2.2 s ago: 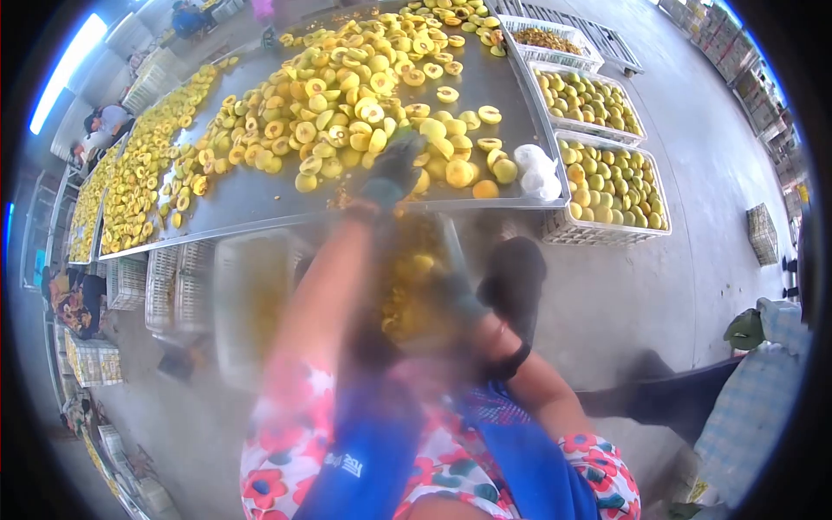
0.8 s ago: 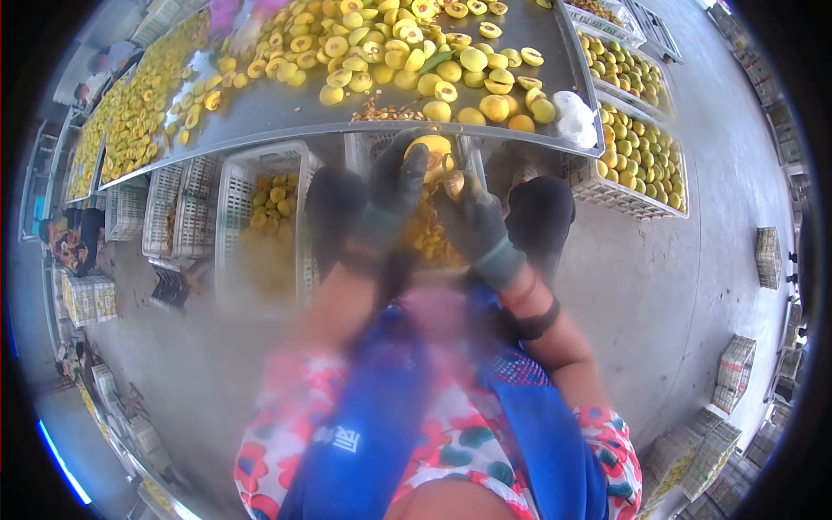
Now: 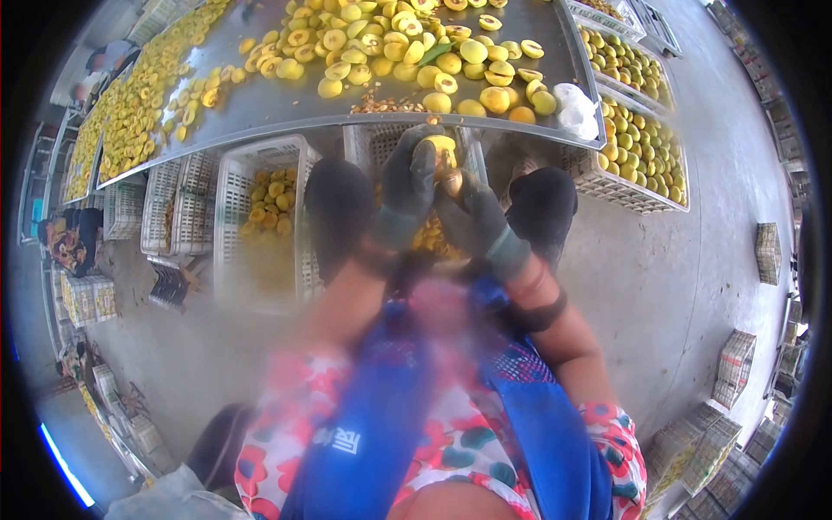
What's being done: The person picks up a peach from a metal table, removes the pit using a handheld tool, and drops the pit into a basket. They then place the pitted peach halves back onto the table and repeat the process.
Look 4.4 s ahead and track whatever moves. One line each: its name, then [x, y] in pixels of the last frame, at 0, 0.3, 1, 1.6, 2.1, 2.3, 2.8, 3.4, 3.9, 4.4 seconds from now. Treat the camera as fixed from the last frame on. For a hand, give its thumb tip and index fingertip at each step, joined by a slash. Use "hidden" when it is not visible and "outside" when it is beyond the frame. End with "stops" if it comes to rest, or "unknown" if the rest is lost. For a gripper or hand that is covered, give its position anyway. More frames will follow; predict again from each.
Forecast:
wooden-handled pitting tool: [451, 179] [447, 178] [425, 201] [429, 190] [466, 185] [469, 184] [454, 173] [450, 188] [445, 195] [417, 204]
yellow peach half: [439, 151] [437, 151] [418, 152] hidden hidden hidden hidden hidden hidden hidden
yellow peach half: [437, 103] [437, 103] [437, 103] [437, 103] [439, 81] [440, 73] [424, 134] [438, 158] [439, 162] [389, 142]
left hand: [431, 147]/[435, 133] [429, 146]/[433, 132] [393, 136]/[418, 143] [293, 126]/[277, 116] [450, 104]/[437, 95] [443, 86]/[429, 75] [408, 143]/[414, 121] [430, 154]/[434, 135] [430, 156]/[441, 137] [385, 147]/[383, 130]
right hand: [435, 199]/[440, 187] [433, 197]/[429, 182] [424, 221]/[423, 217] [423, 207]/[423, 207] [457, 199]/[458, 195] [460, 200]/[461, 195] [438, 192]/[444, 181] [435, 201]/[432, 188] [437, 208]/[431, 213] [414, 220]/[413, 230]

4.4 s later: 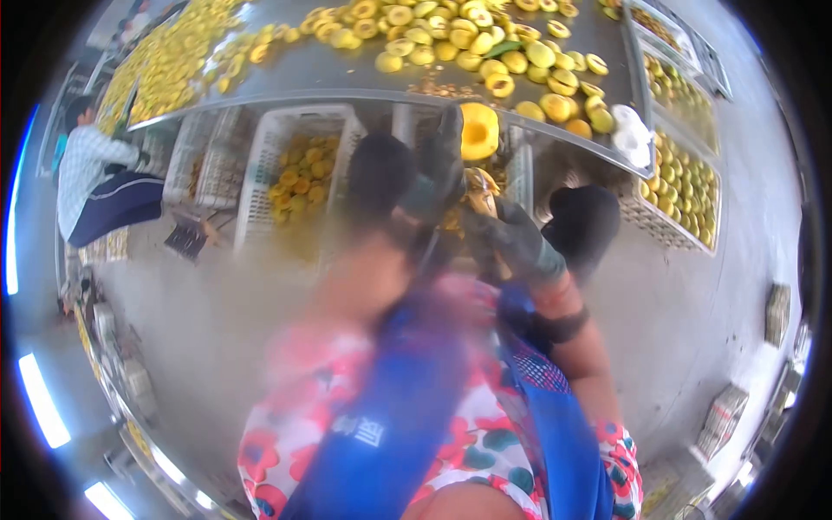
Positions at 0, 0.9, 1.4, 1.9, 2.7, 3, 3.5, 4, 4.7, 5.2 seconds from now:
wooden-handled pitting tool: [481, 200] [526, 179] [534, 166] [530, 183] [525, 188] [519, 188] [509, 189] [501, 191] [481, 187] [467, 176]
yellow peach half: [499, 86] [510, 85] [509, 105] [522, 149] [522, 155] [515, 155] [510, 157] [503, 158] [484, 154] [313, 136]
left hand: [455, 134]/[453, 117] [513, 85]/[510, 66] [520, 99]/[516, 91] [519, 137]/[528, 133] [519, 152]/[525, 135] [515, 153]/[517, 136] [505, 158]/[513, 140] [497, 158]/[508, 138] [459, 138]/[486, 132] [306, 153]/[290, 127]
right hand: [475, 216]/[471, 226] [511, 194]/[510, 197] [516, 175]/[515, 176] [510, 193]/[516, 183] [514, 200]/[505, 192] [506, 201]/[494, 195] [495, 196]/[489, 192] [488, 207]/[483, 210] [466, 204]/[459, 210] [457, 191]/[452, 198]

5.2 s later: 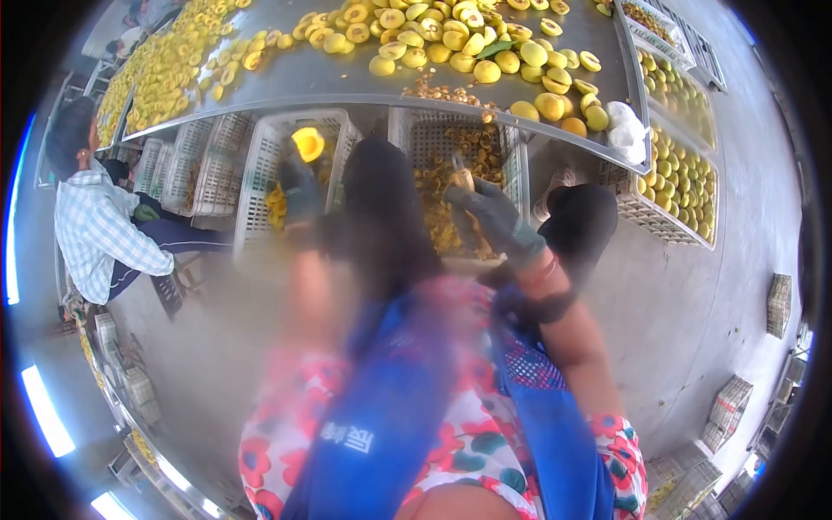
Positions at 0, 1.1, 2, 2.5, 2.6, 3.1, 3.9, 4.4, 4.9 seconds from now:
wooden-handled pitting tool: [463, 179] hidden hidden [583, 40] [568, 30] [566, 43] [529, 104] [515, 168] [508, 180]
yellow peach half: hidden hidden hidden hidden hidden hidden hidden [462, 139] [482, 153]
left hand: [301, 160]/[285, 134] [342, 226]/[333, 216] [346, 224]/[336, 218] [344, 221]/[334, 218] [343, 220]/[333, 217] [342, 212]/[331, 209] [443, 114]/[446, 95] [445, 136]/[461, 114] [468, 145]/[483, 123]
right hand: [453, 194]/[449, 201] [513, 94]/[512, 95] [546, 54]/[550, 44] [572, 42]/[580, 36] [561, 33]/[567, 25] [561, 47]/[560, 39] [498, 116]/[518, 74] [498, 189]/[502, 170] [495, 199]/[495, 186]

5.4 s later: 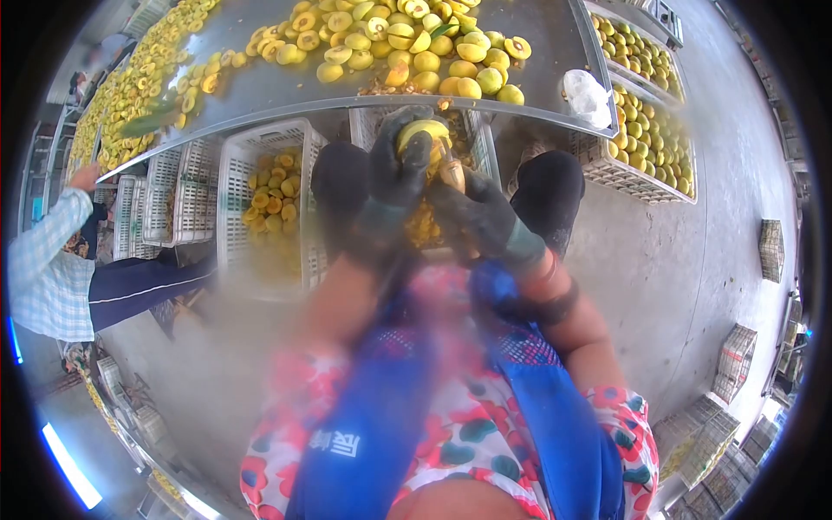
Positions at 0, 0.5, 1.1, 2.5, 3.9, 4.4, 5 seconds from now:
wooden-handled pitting tool: [451, 173] [444, 169] [440, 181] [447, 166] [492, 158] [472, 169] [463, 188]
yellow peach half: [397, 75] [397, 75] [397, 75] [394, 73] [450, 130] [457, 137] [470, 153]
left hand: [424, 139]/[417, 118] [426, 135]/[420, 114] [423, 146]/[433, 129] [395, 80]/[379, 78] [433, 134]/[435, 114] [436, 137]/[442, 118] [456, 143]/[471, 130]
right hand: [441, 189]/[432, 193] [432, 180]/[427, 173] [437, 198]/[431, 208] [439, 193]/[442, 193] [473, 173]/[475, 156] [454, 187]/[456, 172] [460, 212]/[454, 211]

